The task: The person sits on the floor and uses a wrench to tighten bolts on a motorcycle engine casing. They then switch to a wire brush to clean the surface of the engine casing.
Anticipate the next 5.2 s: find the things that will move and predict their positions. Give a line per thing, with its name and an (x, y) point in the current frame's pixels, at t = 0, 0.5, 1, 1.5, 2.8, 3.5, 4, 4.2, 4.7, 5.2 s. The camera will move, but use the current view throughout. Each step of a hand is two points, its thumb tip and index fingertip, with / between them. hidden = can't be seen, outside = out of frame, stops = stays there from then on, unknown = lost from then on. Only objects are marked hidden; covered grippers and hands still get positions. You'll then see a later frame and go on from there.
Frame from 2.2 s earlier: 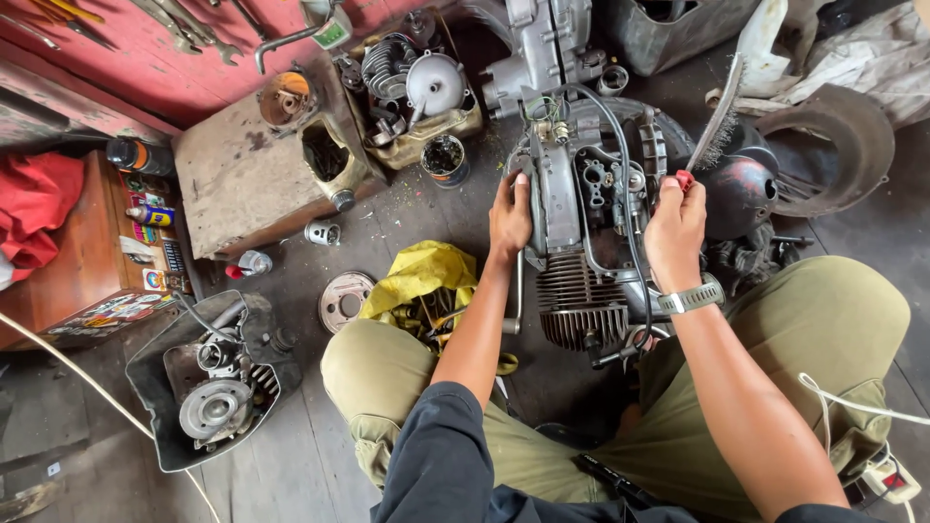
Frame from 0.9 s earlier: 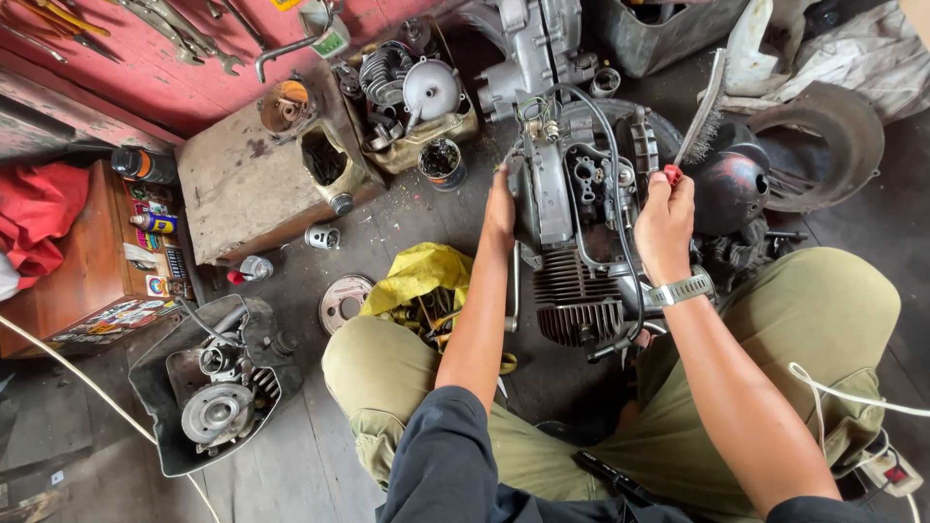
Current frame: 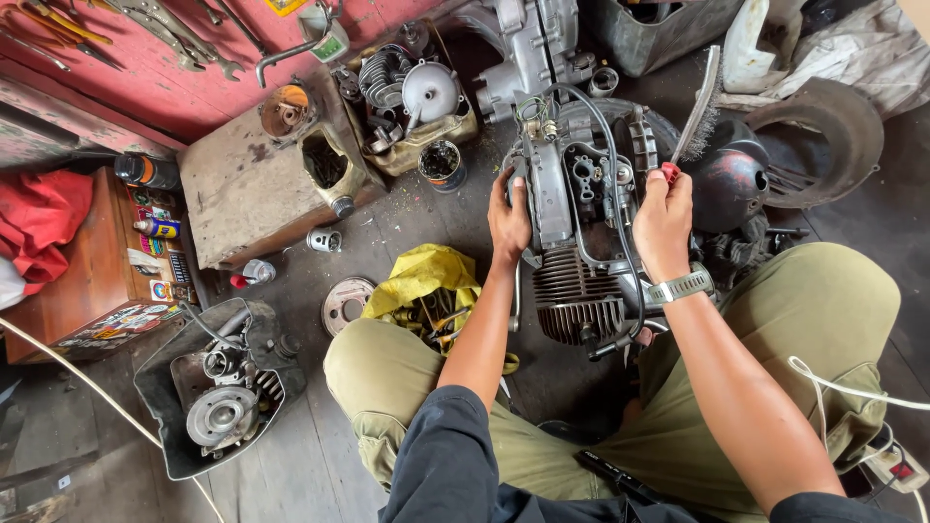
left hand: (521, 179)/(514, 167) (515, 166)/(512, 172) (514, 165)/(510, 170) (517, 168)/(513, 168) (514, 194)/(511, 169) (395, 182)/(433, 114) (517, 169)/(511, 188) (520, 179)/(511, 176) (519, 179)/(512, 178) (516, 175)/(512, 186)

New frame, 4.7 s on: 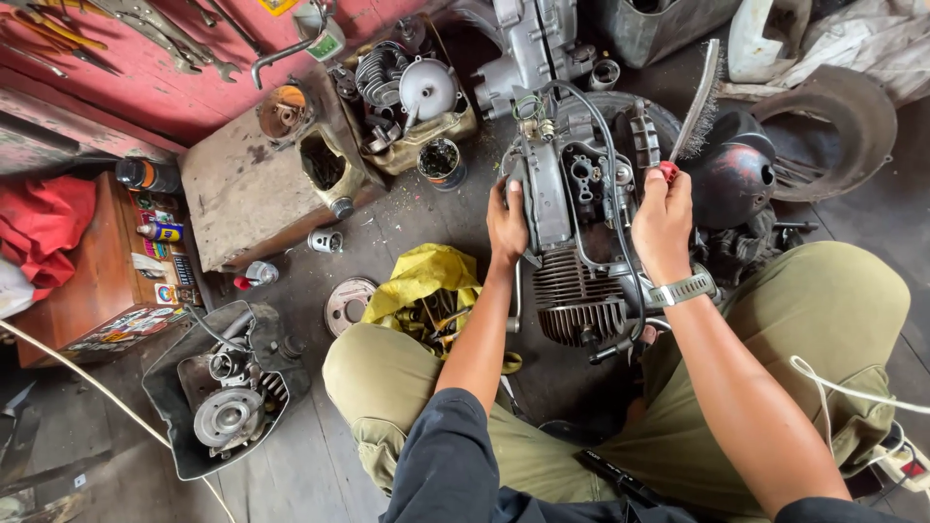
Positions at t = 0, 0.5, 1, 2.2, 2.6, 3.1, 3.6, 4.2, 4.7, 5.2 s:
left hand: (516, 178)/(510, 176) (513, 173)/(510, 184) (508, 181)/(505, 181) (521, 216)/(506, 179) (471, 166)/(492, 176) (463, 167)/(504, 170) (501, 170)/(505, 180) (511, 169)/(511, 175) (507, 171)/(510, 173) (506, 174)/(508, 172)

